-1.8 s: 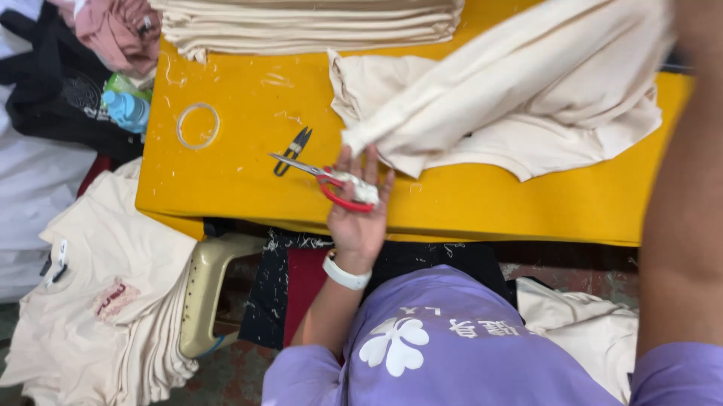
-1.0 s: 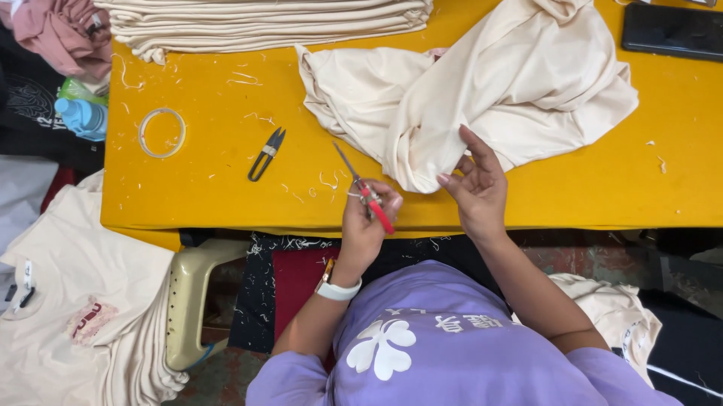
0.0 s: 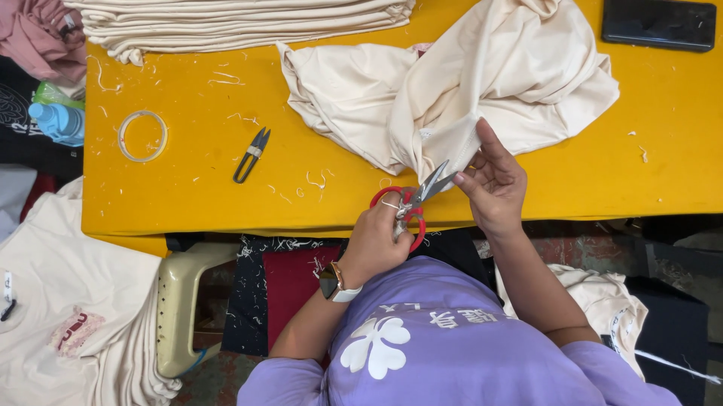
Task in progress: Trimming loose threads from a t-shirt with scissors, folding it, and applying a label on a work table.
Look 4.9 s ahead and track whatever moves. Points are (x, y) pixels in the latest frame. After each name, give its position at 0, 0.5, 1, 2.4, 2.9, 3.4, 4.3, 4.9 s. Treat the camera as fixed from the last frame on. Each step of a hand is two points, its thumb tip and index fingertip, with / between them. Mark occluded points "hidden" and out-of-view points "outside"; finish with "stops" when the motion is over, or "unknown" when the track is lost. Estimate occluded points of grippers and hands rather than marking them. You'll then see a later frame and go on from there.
red-handled scissors: (413, 204) (421, 198) (424, 197) (438, 191) (418, 185) (385, 176) (316, 232) (373, 200)
cream FUBU t-shirt: (458, 90) (457, 92) (457, 92) (456, 90) (455, 91) (457, 91) (441, 112) (440, 113)
left hand: (405, 229)/(407, 204) (410, 227)/(413, 199) (414, 227)/(417, 195) (425, 224)/(427, 190) (422, 212)/(419, 182) (414, 188)/(395, 172) (329, 250)/(327, 232) (378, 228)/(375, 192)
right hand: (453, 177)/(483, 126) (452, 180)/(481, 135) (463, 176)/(491, 133) (464, 175)/(493, 134) (453, 175)/(485, 124) (428, 199)/(433, 152) (490, 120)/(508, 82) (478, 141)/(516, 95)

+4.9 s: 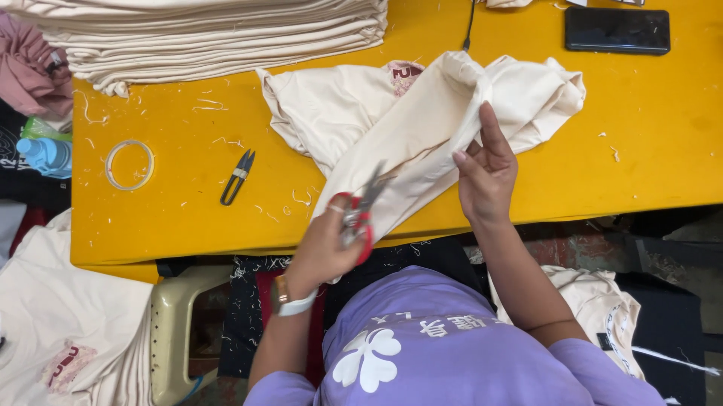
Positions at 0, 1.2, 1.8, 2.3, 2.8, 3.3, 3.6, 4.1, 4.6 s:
red-handled scissors: (359, 217) (425, 198) (427, 198) (426, 200) (427, 197) (429, 193) (427, 197) (421, 193) (223, 179)
cream FUBU t-shirt: (418, 130) (409, 138) (408, 138) (408, 141) (406, 140) (405, 139) (404, 139) (407, 137) (404, 142)
left hand: (366, 244)/(361, 209) (412, 228)/(413, 193) (417, 230)/(418, 194) (415, 233)/(416, 199) (416, 230)/(418, 195) (422, 228)/(421, 191) (420, 230)/(423, 196) (419, 223)/(414, 186) (224, 195)/(216, 182)
right hand: (456, 154)/(488, 109) (456, 177)/(487, 133) (458, 176)/(487, 135) (467, 170)/(487, 138) (463, 172)/(485, 135) (459, 174)/(485, 130) (456, 177)/(487, 126) (456, 181)/(492, 126) (445, 197)/(512, 114)

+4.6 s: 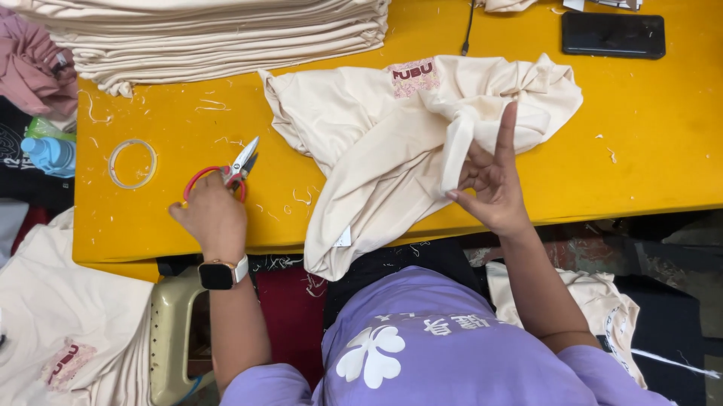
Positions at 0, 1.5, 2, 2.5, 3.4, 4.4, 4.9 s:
cream FUBU t-shirt: (407, 141) hidden hidden (451, 201) (422, 190) hidden hidden

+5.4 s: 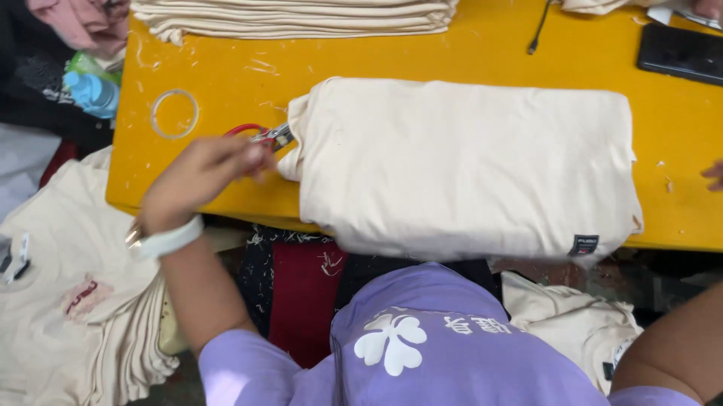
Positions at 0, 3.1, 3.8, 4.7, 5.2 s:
cream FUBU t-shirt: (463, 167) outside (471, 141) (472, 145) (481, 140)
right hand: (709, 136)/(685, 146) outside (660, 153)/(664, 149) (464, 118)/(462, 114) (430, 239)/(437, 198)

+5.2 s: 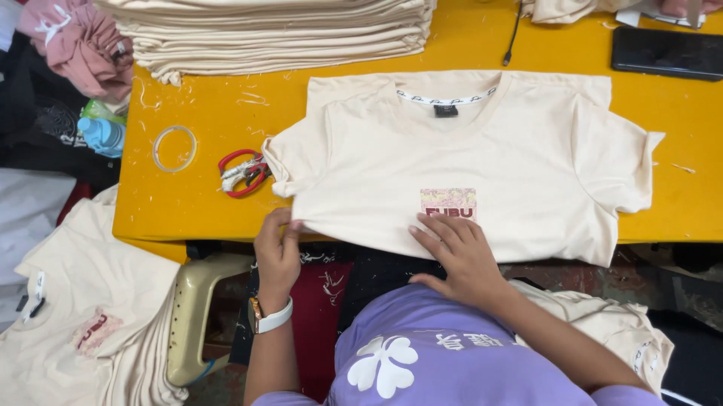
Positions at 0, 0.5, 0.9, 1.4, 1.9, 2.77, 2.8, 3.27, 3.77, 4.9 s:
cream FUBU t-shirt: (458, 167) (472, 61) (446, 136) outside (145, 343) (78, 271) stops
cream FUBU t-shirt: (604, 333) (604, 333) (604, 333) (604, 333) (604, 333) (604, 333) (604, 333) (604, 333) outside (598, 11)
left hand: (293, 219)/(297, 224) (259, 46)/(270, 12) (202, 107)/(219, 116) outside unknown
right hand: (419, 266)/(421, 226) outside/(721, 79) (707, 105)/(691, 107) (115, 258)/(131, 224) unknown

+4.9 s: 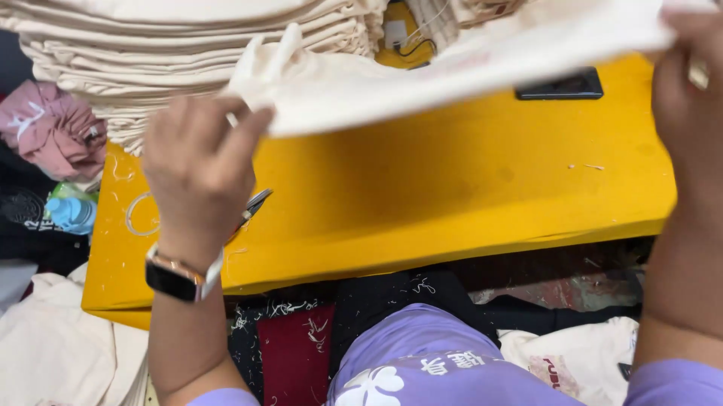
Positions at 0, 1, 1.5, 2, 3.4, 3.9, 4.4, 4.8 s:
red-handled scissors: (249, 211) (249, 211) (249, 211) (237, 216) (200, 175) stops
cream FUBU t-shirt: (452, 73) (416, 181) (408, 176) (407, 187) (416, 175) stops
black thread snips: hidden hidden hidden hidden (312, 134) (307, 123) (361, 140) (364, 140)
left hand: (248, 109)/(264, 112) (328, 122)/(336, 125) (314, 118)/(322, 131) (220, 213)/(220, 200) (327, 146)/(315, 135) (322, 129)/(311, 124) (364, 145)/(361, 137) (367, 144)/(363, 137)

